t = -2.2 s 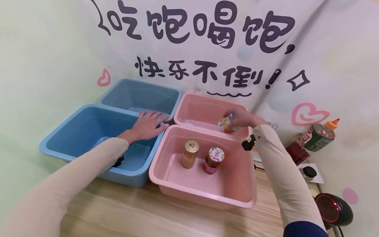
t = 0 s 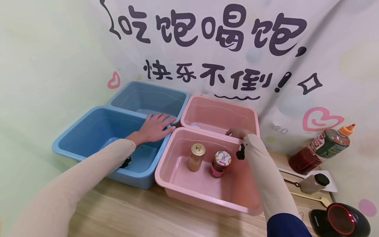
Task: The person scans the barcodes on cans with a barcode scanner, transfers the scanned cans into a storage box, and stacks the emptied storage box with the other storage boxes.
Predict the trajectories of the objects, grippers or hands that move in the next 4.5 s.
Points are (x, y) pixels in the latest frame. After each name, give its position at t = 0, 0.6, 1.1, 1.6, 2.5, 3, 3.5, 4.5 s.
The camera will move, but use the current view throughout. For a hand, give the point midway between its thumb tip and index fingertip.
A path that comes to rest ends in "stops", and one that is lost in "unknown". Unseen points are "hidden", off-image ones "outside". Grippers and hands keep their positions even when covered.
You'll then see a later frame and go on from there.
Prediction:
right hand: (226, 138) (226, 133) (225, 127) (229, 132) (233, 156) (222, 158) (219, 164) (218, 164)

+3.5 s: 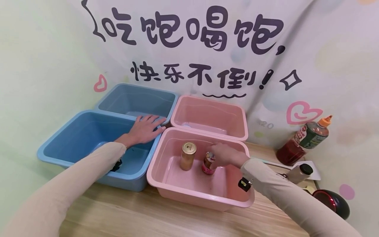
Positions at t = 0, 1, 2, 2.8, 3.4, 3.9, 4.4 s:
pink-label can with patterned lid: (209, 163) (208, 165) (227, 153) (278, 161) (310, 186) (316, 201) (316, 204)
right hand: (209, 161) (208, 161) (230, 149) (282, 156) (317, 183) (321, 196) (321, 198)

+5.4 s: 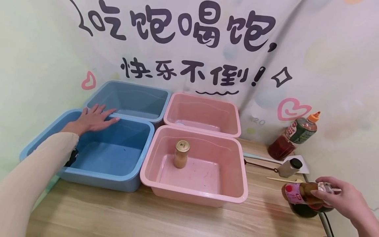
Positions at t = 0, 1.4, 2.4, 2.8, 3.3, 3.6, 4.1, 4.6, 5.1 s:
pink-label can with patterned lid: (305, 193) (301, 178) (247, 132) (223, 121) (198, 111) (185, 106) (165, 101) (154, 106) (151, 111)
right hand: (312, 185) (307, 178) (246, 125) (221, 113) (195, 103) (182, 96) (162, 92) (148, 97) (145, 108)

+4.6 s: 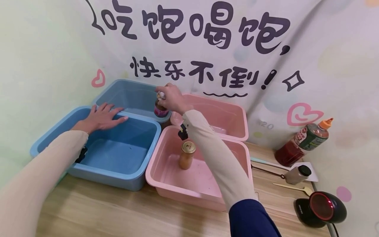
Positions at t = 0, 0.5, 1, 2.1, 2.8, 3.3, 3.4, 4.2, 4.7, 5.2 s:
pink-label can with patterned lid: (162, 106) (158, 111) (156, 112) (156, 114) (155, 114) (155, 114) (155, 114) (158, 116) stops
right hand: (156, 97) (153, 107) (152, 110) (153, 114) (153, 115) (153, 115) (153, 115) (151, 112) (160, 106) (172, 132)

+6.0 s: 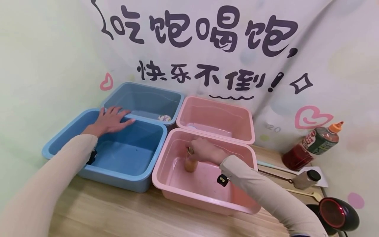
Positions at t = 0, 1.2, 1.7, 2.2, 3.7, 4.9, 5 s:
clear can of yellow drink with gold lid: (191, 159) (243, 148) (290, 160) (317, 197) (306, 152) (192, 101) (188, 101)
right hand: (187, 156) (246, 143) (300, 155) (327, 190) (317, 149) (190, 93) (186, 92)

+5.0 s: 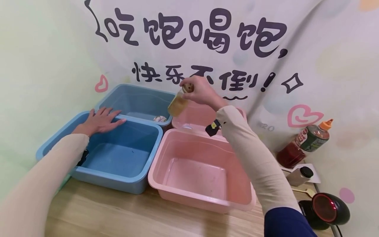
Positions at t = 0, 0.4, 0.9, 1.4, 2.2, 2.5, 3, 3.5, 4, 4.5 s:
clear can of yellow drink with gold lid: (181, 101) (163, 103) (148, 110) (147, 113) (145, 113) (145, 113) (146, 112) (147, 113) (145, 113) (140, 113)
right hand: (181, 93) (162, 95) (145, 105) (143, 114) (142, 116) (143, 115) (144, 115) (147, 115) (145, 117) (141, 116)

